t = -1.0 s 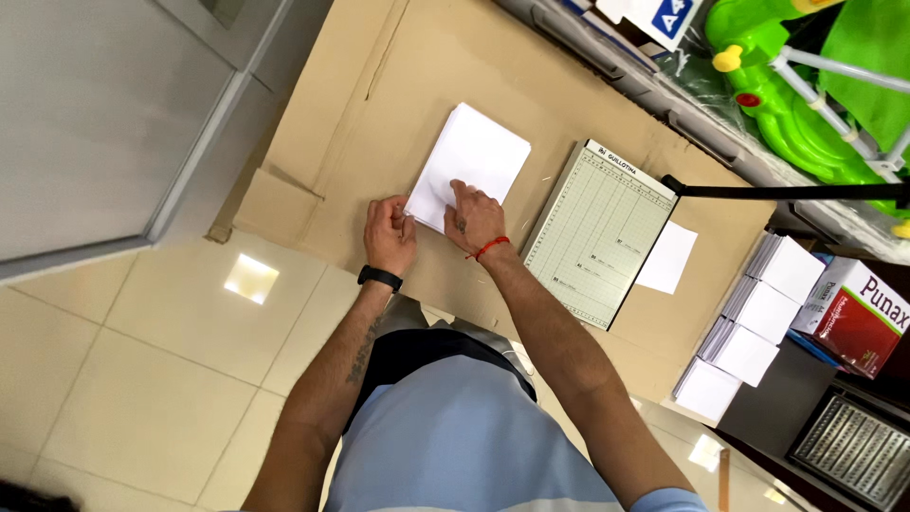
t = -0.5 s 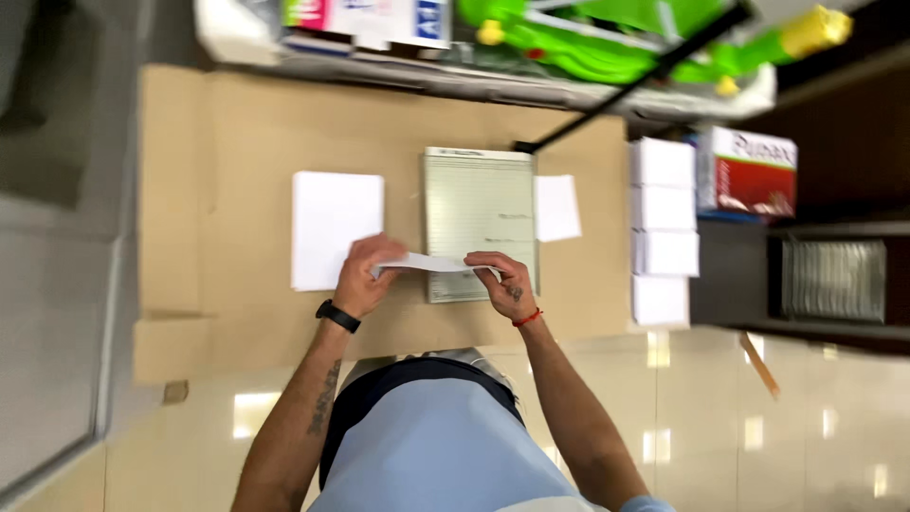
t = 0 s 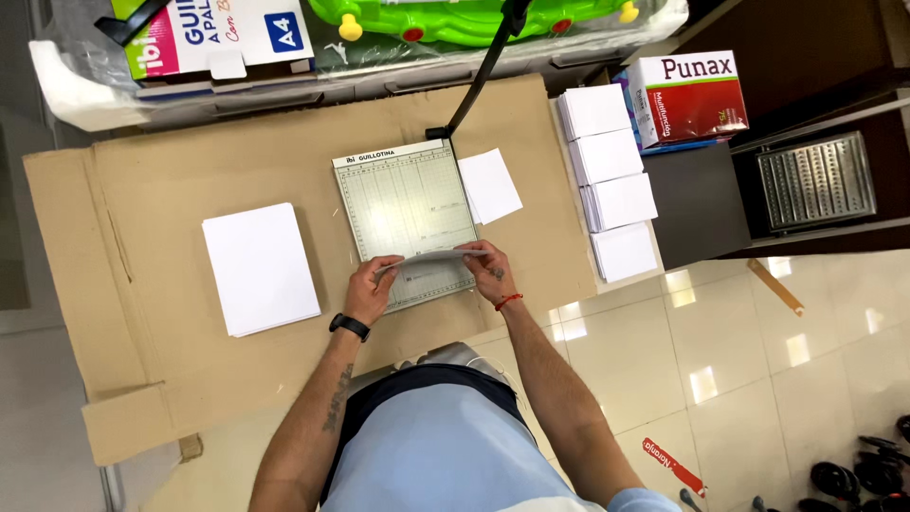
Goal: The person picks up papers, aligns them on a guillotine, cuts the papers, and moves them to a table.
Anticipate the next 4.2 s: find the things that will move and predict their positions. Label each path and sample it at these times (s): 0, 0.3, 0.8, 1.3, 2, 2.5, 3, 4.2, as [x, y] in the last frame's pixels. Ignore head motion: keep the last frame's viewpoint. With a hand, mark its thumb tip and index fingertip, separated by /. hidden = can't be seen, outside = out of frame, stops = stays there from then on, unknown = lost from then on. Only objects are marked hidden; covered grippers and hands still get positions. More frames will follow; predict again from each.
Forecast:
small bunch of white paper sheets: [431, 256] [439, 249] [461, 195] [465, 182] [465, 179] [471, 170] [466, 174] [448, 173]
black guillotine blade arm: [485, 68] [485, 68] [485, 68] [485, 68] [485, 68] [485, 68] [505, 182] [507, 57]
left hand: [395, 264]/[401, 257] [397, 253]/[402, 246] [418, 218]/[404, 183] [439, 210]/[433, 182] [444, 207]/[434, 181] [461, 209]/[444, 173] [457, 207]/[444, 171] [432, 202]/[425, 166]
right hand: [462, 254]/[458, 245] [464, 250]/[467, 245] [484, 201]/[485, 204] [482, 197]/[485, 202] [495, 199]/[496, 203] [498, 155]/[508, 136] [534, 236]/[536, 222] [497, 132]/[506, 117]

